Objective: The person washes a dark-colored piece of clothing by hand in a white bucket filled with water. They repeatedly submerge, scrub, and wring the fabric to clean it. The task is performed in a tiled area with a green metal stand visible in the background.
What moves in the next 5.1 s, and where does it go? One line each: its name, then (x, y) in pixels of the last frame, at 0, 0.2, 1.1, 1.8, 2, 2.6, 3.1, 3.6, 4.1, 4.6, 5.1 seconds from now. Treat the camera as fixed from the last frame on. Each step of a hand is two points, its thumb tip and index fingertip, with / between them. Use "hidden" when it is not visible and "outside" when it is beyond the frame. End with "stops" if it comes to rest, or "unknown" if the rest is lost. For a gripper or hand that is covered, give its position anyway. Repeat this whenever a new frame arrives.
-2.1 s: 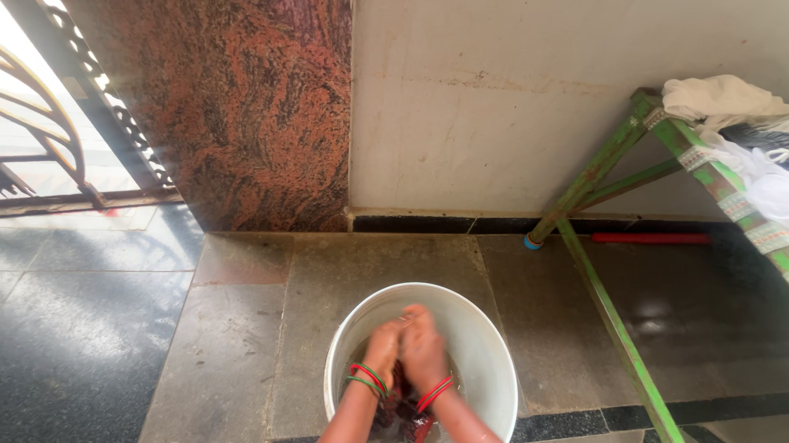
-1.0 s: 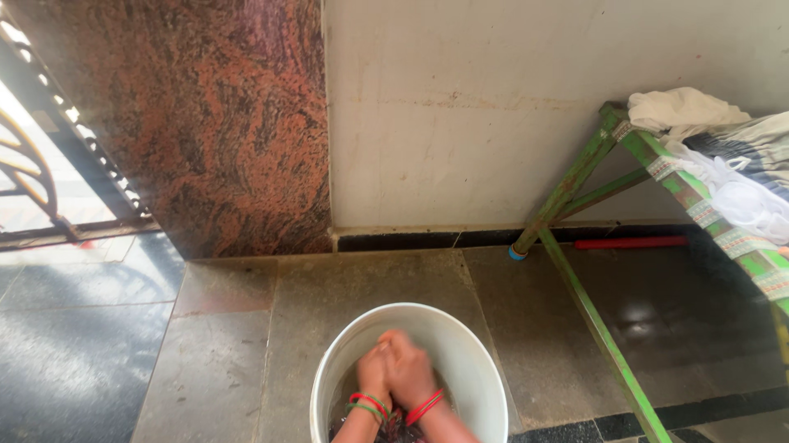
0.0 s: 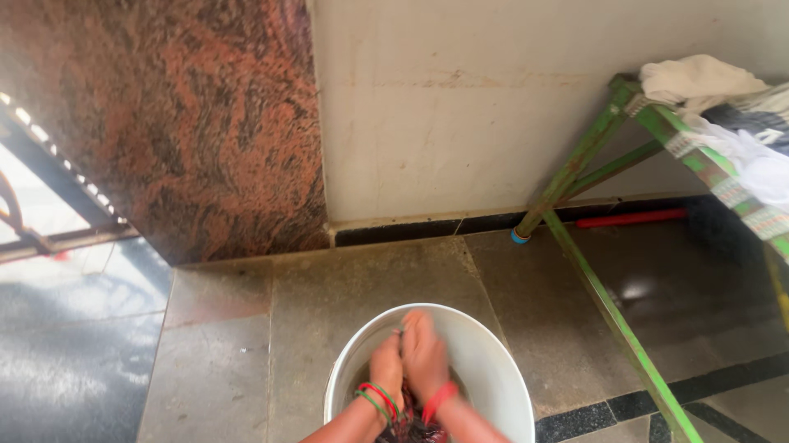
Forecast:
dark red-patterned garment: (408, 422) (391, 424) (406, 403) (396, 417) (410, 394) (411, 380) (416, 373) (412, 406) (398, 423) (408, 405) (403, 407)
left hand: (400, 333)/(413, 339) (399, 335)/(412, 340) (401, 338)/(414, 343) (399, 333)/(414, 338) (402, 339)/(418, 344) (420, 337)/(416, 333) (399, 322)/(394, 329) (399, 328)/(411, 349) (401, 336)/(411, 350) (402, 334)/(416, 343) (405, 334)/(415, 342)
right hand: (408, 324)/(408, 321) (394, 338)/(394, 331) (411, 314)/(409, 311) (403, 328)/(403, 324) (423, 302)/(423, 297) (421, 363)/(413, 323) (429, 316)/(434, 338) (408, 336)/(406, 339) (394, 354)/(400, 362) (406, 314)/(408, 330) (414, 327)/(412, 330)

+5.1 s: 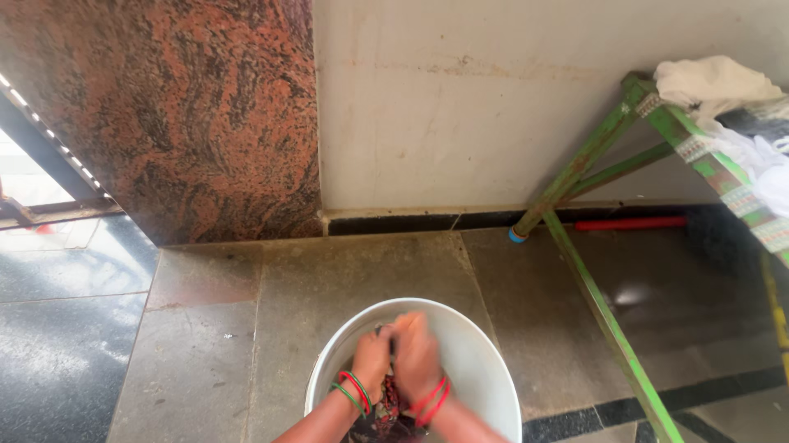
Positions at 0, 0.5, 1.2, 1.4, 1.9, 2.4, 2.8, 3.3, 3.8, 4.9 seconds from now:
dark red-patterned garment: (388, 406) (391, 402) (399, 396) (400, 381) (390, 434) (390, 428) (364, 430) (407, 403) (382, 366) (376, 419)
left hand: (394, 331)/(404, 340) (390, 335)/(403, 345) (396, 326)/(408, 340) (403, 334)/(393, 319) (383, 309)/(390, 334) (392, 322)/(394, 345) (382, 314)/(382, 336) (411, 328)/(413, 349) (370, 302)/(367, 305) (396, 309)/(400, 323)
right hand: (404, 325)/(401, 327) (403, 308)/(406, 310) (407, 298)/(412, 308) (423, 300)/(422, 312) (397, 333)/(393, 344) (399, 327)/(399, 346) (380, 347)/(383, 363) (412, 303)/(413, 309) (429, 312)/(428, 318) (390, 349)/(388, 359)

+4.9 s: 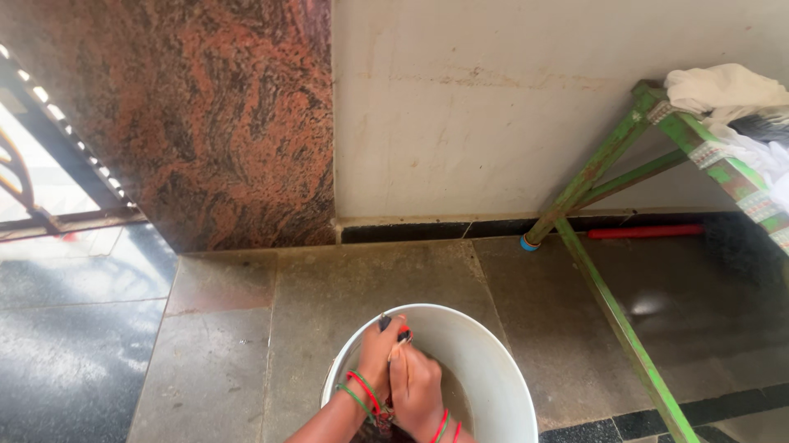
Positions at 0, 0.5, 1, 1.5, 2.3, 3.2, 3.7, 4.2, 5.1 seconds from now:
dark red-patterned garment: (383, 418) (392, 377) (401, 417) (411, 388) (415, 368) (411, 413) (438, 385) (405, 425) (411, 395)
left hand: (404, 309)/(407, 324) (403, 317)/(395, 312) (414, 313)/(416, 335) (411, 322)/(419, 330) (408, 298)/(420, 309) (432, 353)/(410, 344) (431, 351)/(434, 335) (409, 316)/(420, 338) (404, 326)/(417, 337)
right hand: (397, 348)/(395, 358) (438, 347)/(437, 341) (416, 343)/(411, 351) (430, 305)/(431, 310) (394, 403)/(433, 298) (414, 391)/(415, 364) (450, 361)/(453, 330) (424, 338)/(422, 353) (418, 327)/(417, 339)

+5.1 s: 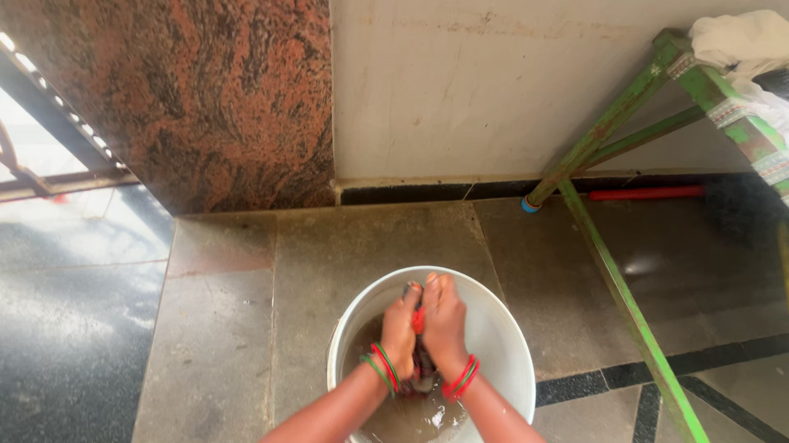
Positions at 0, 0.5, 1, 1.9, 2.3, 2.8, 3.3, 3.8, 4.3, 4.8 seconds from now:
dark red-patterned garment: (420, 354) (407, 367) (389, 366) (404, 295) (387, 350) (391, 342) (395, 322) stops
left hand: (411, 289)/(424, 299) (411, 277)/(418, 296) (399, 275)/(408, 290) (389, 233)/(397, 258) (378, 251)/(390, 271) (378, 261)/(390, 276) (385, 262)/(388, 275) (372, 269)/(376, 277) (366, 268)/(376, 276) (381, 260)/(393, 268)
right hand: (427, 289)/(426, 300) (425, 288)/(422, 300) (394, 315)/(396, 320) (430, 243)/(421, 253) (391, 276)/(394, 289) (376, 284)/(383, 291) (386, 268)/(391, 270) (385, 282)/(382, 283) (390, 271)/(391, 280) (388, 261)/(389, 268)

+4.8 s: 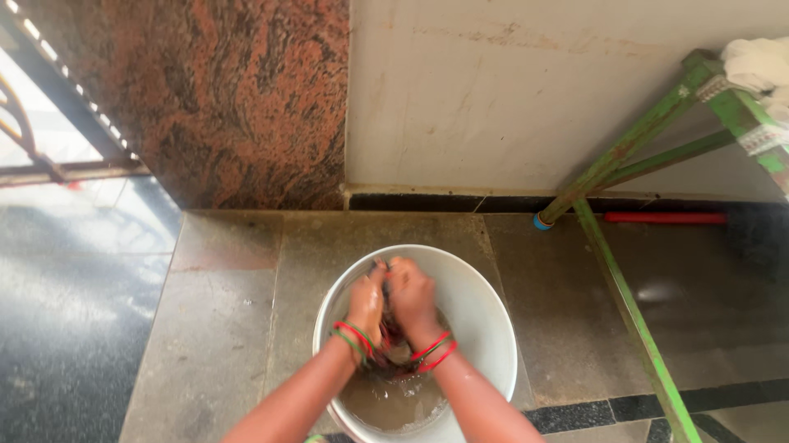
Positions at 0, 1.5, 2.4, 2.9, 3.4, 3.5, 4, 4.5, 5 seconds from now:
dark red-patterned garment: (390, 337) (372, 358) (387, 342) (385, 304) (384, 349) (396, 335) (384, 335) (400, 338) (378, 358)
left hand: (382, 268)/(394, 277) (386, 266)/(392, 274) (397, 272)/(402, 284) (377, 246)/(369, 246) (389, 267)/(389, 279) (397, 276)/(399, 289) (391, 245)/(399, 260) (394, 266)/(401, 284) (385, 257)/(389, 271)
right hand: (389, 269)/(389, 277) (391, 274)/(393, 285) (410, 267)/(411, 264) (417, 256)/(417, 257) (395, 271)/(394, 285) (411, 258)/(407, 275) (399, 266)/(400, 257) (403, 260)/(401, 271) (386, 289)/(389, 301)

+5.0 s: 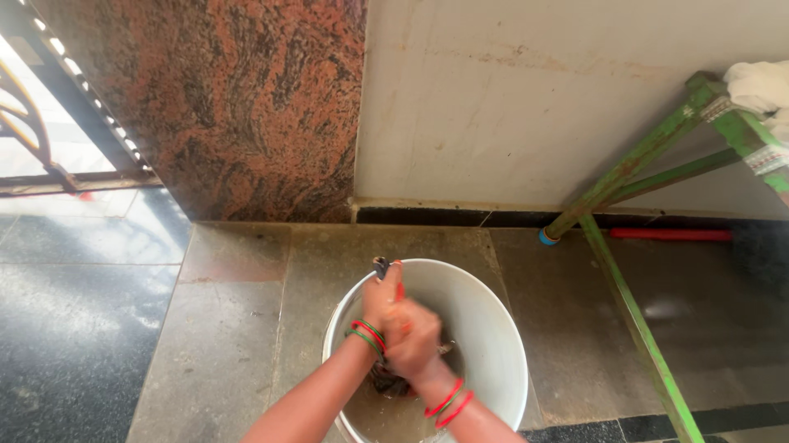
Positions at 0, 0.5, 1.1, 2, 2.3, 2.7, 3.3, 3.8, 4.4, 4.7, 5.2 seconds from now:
dark red-patterned garment: (387, 369) (398, 327) (396, 364) (408, 346) (406, 331) (419, 353) (391, 361) (412, 353) (404, 361) (389, 355) (404, 357)
left hand: (395, 267)/(399, 281) (392, 251)/(390, 265) (395, 261)/(408, 286) (399, 281)/(414, 291) (391, 263)/(398, 281) (408, 287)/(418, 302) (403, 271)/(407, 288) (408, 285)/(414, 301) (385, 258)/(401, 277) (396, 257)/(404, 281) (398, 258)/(404, 281)
right hand: (397, 300)/(399, 311) (404, 296)/(404, 275) (405, 293)/(406, 299) (412, 280)/(418, 281) (412, 281)/(408, 279) (424, 270)/(427, 279) (402, 290)/(409, 292) (418, 270)/(426, 270) (411, 283)/(414, 286) (403, 283)/(410, 303) (412, 276)/(410, 298)

